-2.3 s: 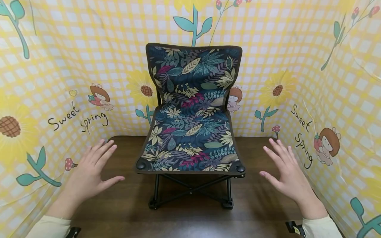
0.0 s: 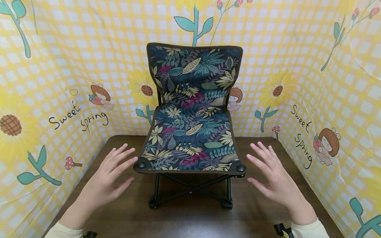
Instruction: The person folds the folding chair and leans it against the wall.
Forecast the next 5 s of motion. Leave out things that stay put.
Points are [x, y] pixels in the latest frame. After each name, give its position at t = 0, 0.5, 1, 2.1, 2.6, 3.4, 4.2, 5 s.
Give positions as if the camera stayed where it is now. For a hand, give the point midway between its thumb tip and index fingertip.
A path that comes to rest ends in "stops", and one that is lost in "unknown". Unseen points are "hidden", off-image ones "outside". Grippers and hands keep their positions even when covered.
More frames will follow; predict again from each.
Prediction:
left hand: [130, 167] [134, 169] [136, 168] [139, 166] [141, 166] [140, 168] [143, 170] [144, 170]
right hand: [241, 166] [236, 167] [230, 168] [227, 168] [229, 168] [226, 170] stops

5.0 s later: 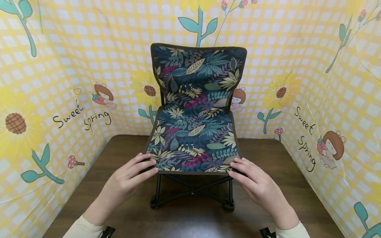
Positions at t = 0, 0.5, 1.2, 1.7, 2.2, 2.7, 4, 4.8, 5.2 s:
left hand: [147, 170] [146, 170] [146, 169] [147, 165] [147, 165] [148, 165] [149, 163] stops
right hand: [228, 173] [228, 173] [228, 172] [227, 168] [227, 168] [227, 168] [227, 165] stops

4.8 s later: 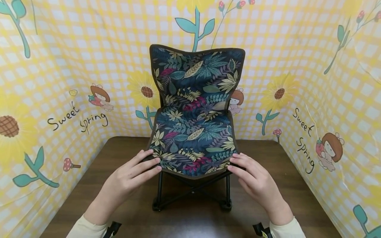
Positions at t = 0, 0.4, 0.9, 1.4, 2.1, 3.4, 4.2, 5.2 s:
left hand: [149, 168] [150, 167] [151, 166] [152, 165] [152, 163] [154, 160] [155, 160] [156, 157]
right hand: [227, 168] [226, 167] [226, 165] [225, 164] [224, 162] [222, 160] [220, 159] [218, 157]

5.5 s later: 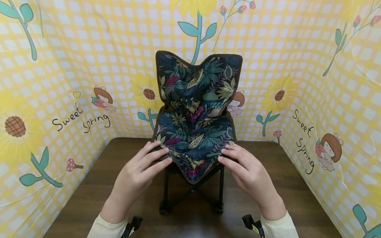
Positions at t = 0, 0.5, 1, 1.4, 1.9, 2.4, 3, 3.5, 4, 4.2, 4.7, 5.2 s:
left hand: [160, 160] [160, 160] [162, 158] [164, 157] [166, 157] [168, 156] [171, 155] [173, 155] [175, 154] [176, 153] [179, 151] [180, 149]
right hand: [217, 159] [216, 159] [215, 158] [214, 157] [213, 156] [213, 155] [211, 155] [211, 155] [211, 154] [210, 153] [209, 150] [207, 148]

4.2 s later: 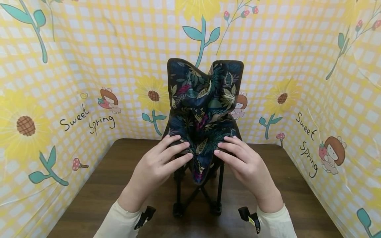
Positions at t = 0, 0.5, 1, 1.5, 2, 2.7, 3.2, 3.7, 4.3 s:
left hand: [180, 154] [182, 152] [184, 151] [186, 150] [188, 150] stops
right hand: [213, 154] [212, 152] [210, 150] [210, 149] [208, 147] [206, 147] [206, 146] [203, 146] [202, 145]

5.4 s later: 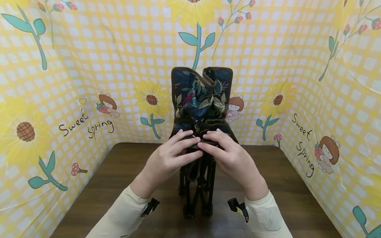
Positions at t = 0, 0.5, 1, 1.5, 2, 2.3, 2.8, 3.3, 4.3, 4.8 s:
left hand: [190, 150] [190, 150] [191, 149] [191, 149] [190, 149] [190, 148] [189, 149] [183, 148] [173, 148] [168, 152]
right hand: [198, 146] [196, 146] [197, 146] [205, 144] [206, 143] [206, 144] [208, 146] [212, 146] [223, 146] [227, 148]

